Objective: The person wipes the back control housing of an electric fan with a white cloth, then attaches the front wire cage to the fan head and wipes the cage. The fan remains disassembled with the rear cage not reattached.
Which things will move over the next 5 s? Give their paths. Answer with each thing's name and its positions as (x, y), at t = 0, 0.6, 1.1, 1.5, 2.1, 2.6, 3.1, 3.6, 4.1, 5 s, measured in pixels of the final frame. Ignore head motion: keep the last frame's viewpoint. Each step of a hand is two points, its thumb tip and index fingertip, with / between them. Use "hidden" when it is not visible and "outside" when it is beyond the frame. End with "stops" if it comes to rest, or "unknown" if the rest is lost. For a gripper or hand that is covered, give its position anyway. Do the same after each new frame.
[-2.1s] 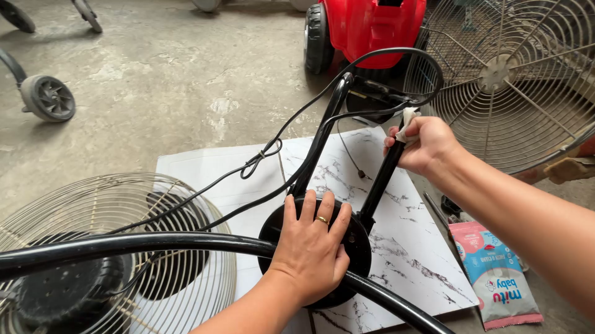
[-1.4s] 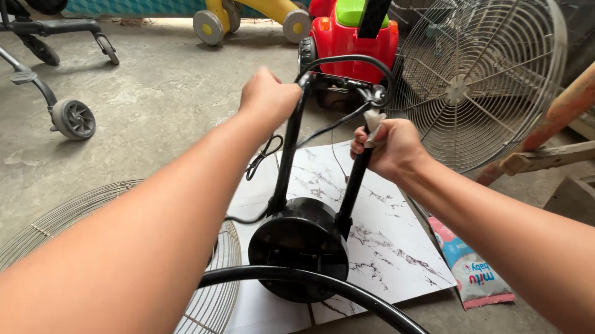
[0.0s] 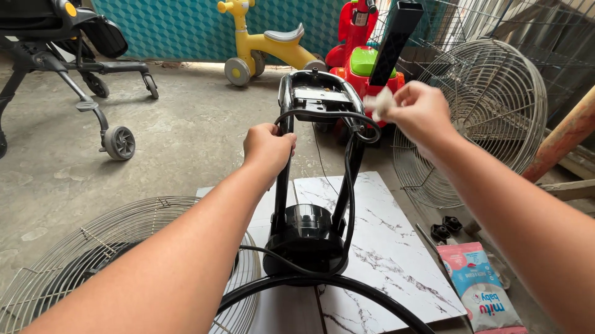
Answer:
black fan stand with control housing: (313, 172) (319, 171) (316, 163) (321, 161) (323, 162) (324, 159) stops
white wiping cloth: (380, 103) (283, 93) (283, 90) (308, 74) (303, 87) (306, 73) (304, 81) (303, 88) (301, 84) (304, 79)
left hand: (294, 137)/(291, 141) (297, 137)/(290, 133) (294, 135)/(291, 132) (303, 135)/(297, 131) (305, 137)/(300, 134) (304, 136)/(298, 132) (306, 138)/(300, 136) (305, 136)/(300, 135) (306, 136)/(298, 131) (310, 140)/(296, 126)
right hand: (379, 111)/(384, 105) (306, 97)/(300, 91) (301, 90)/(299, 88) (307, 59)/(304, 58) (304, 86)/(295, 90) (308, 90)/(303, 85) (309, 93)/(300, 88) (308, 94)/(298, 99) (303, 94)/(300, 91) (302, 92)/(299, 87)

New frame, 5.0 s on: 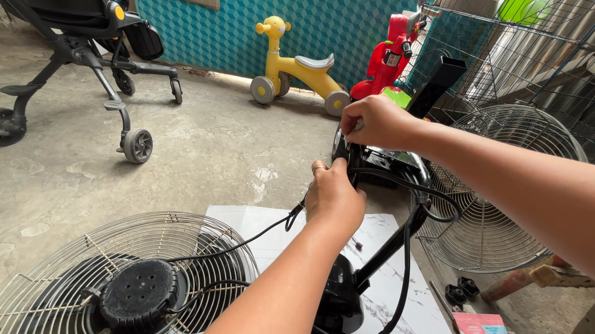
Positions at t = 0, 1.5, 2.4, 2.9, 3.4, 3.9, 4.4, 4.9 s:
black fan stand with control housing: (372, 218) (370, 217) (366, 216) (371, 217) (370, 218) (369, 216) (361, 220) (351, 215)
white wiping cloth: (356, 128) (349, 116) (344, 132) (346, 120) (348, 114) (347, 110) (338, 137) (445, 137)
left hand: (357, 196)/(343, 177) (352, 196)/(345, 173) (338, 200)/(332, 171) (346, 200)/(337, 174) (347, 200)/(337, 174) (345, 198)/(336, 173) (339, 198)/(330, 173) (325, 199)/(316, 180)
right hand: (352, 141)/(350, 135) (355, 121)/(350, 116) (344, 142)/(341, 138) (345, 129)/(342, 124) (346, 125)/(344, 121) (346, 118)/(344, 114) (338, 144)/(334, 142) (442, 120)/(430, 113)

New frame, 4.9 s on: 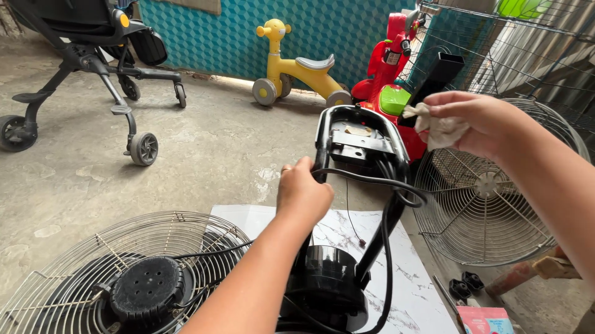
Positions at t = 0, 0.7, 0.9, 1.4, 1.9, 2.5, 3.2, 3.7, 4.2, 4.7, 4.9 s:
black fan stand with control housing: (349, 204) (343, 205) (344, 204) (341, 206) (345, 204) (355, 206) (357, 213) (358, 208) stops
white wiping cloth: (437, 126) (421, 138) (419, 141) (418, 148) (415, 148) (435, 158) (437, 150) (431, 152) (420, 126) (430, 155) (423, 135)
left hand: (323, 190)/(314, 172) (314, 186)/(305, 178) (314, 186)/(305, 176) (317, 145)/(300, 160) (350, 162)/(354, 134) (386, 162)/(374, 137) (412, 170)/(373, 137) (411, 169)/(374, 134) (410, 167)/(373, 128) stops
right hand: (432, 110)/(422, 104) (408, 141)/(405, 134) (403, 149)/(397, 139) (401, 150)/(394, 141) (392, 147)/(389, 138) (418, 150)/(412, 141) (417, 152)/(415, 145) (416, 147)/(410, 136) (404, 117)/(401, 111) (413, 144)/(410, 137) (408, 125)/(405, 118)

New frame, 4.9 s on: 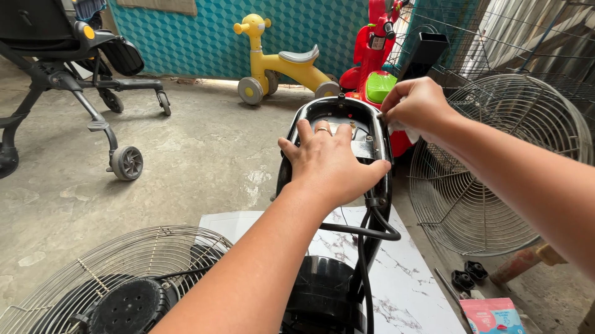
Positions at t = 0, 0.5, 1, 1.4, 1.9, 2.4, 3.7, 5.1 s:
white wiping cloth: (403, 129) (384, 98) (397, 108) (408, 129) (399, 121) (403, 120) (396, 130) (409, 142)
right hand: (386, 119)/(383, 112) (367, 99)/(363, 93) (376, 104)/(371, 98) (389, 118)/(385, 116) (391, 128)/(385, 123) (390, 133)/(384, 129) (388, 139)/(374, 134) (391, 156)/(387, 149)

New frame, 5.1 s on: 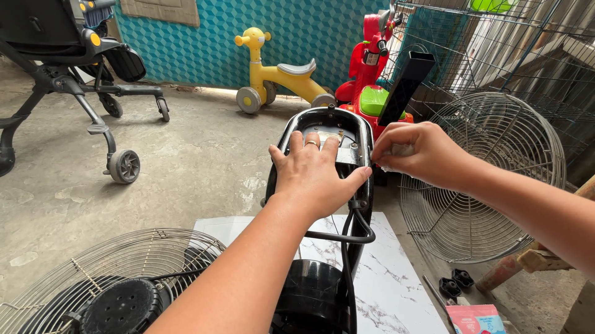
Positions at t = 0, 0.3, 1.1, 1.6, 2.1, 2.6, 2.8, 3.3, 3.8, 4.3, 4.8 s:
white wiping cloth: (395, 152) (380, 139) (384, 135) (386, 118) (403, 162) (387, 127) (381, 118) (387, 122) (396, 156) (399, 178) (432, 191)
left hand: (367, 173)/(332, 140) (375, 179)/(331, 142) (376, 186)/(331, 142) (380, 187)/(336, 143) (382, 187)/(337, 140) (382, 189)/(338, 143) (384, 188)/(338, 141) (382, 188)/(338, 141) (382, 188)/(337, 143) (380, 194)/(337, 143) (377, 192)/(335, 140)
right hand: (378, 165)/(374, 158) (375, 147)/(373, 127) (372, 141)/(378, 118) (377, 126)/(378, 105) (384, 160)/(388, 139) (379, 129)/(385, 110) (376, 122)/(380, 102) (375, 126)/(379, 112) (382, 155)/(385, 141) (387, 184)/(387, 166) (433, 187)/(426, 164)

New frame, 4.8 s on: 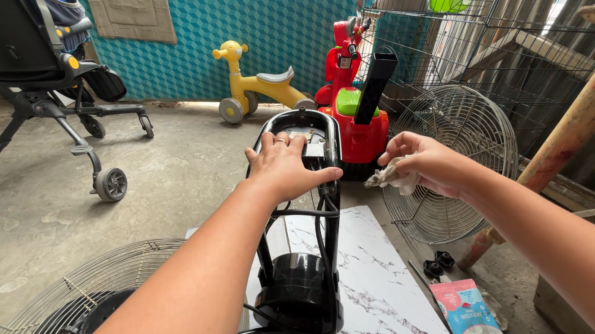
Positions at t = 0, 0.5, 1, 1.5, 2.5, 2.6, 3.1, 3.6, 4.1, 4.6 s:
black fan stand with control housing: (297, 210) (299, 209) (297, 208) (299, 208) (306, 210) (308, 210) (311, 209) (313, 208) stops
white wiping cloth: (393, 175) (381, 164) (347, 135) (339, 136) (358, 145) (354, 147) (368, 160) (365, 163) (367, 161) (369, 159)
left hand: (342, 179)/(304, 138) (341, 179)/(302, 141) (346, 180)/(305, 140) (348, 181)/(306, 139) (363, 187)/(319, 141) (362, 189)/(318, 144) (365, 191)/(327, 140) (367, 193)/(329, 141) stops
right hand: (393, 171)/(386, 152) (375, 160)/(377, 150) (340, 132)/(338, 129) (338, 145)/(327, 138) (354, 152)/(348, 150) (352, 148)/(347, 146) (359, 167)/(355, 159) (361, 165)/(355, 154) stops

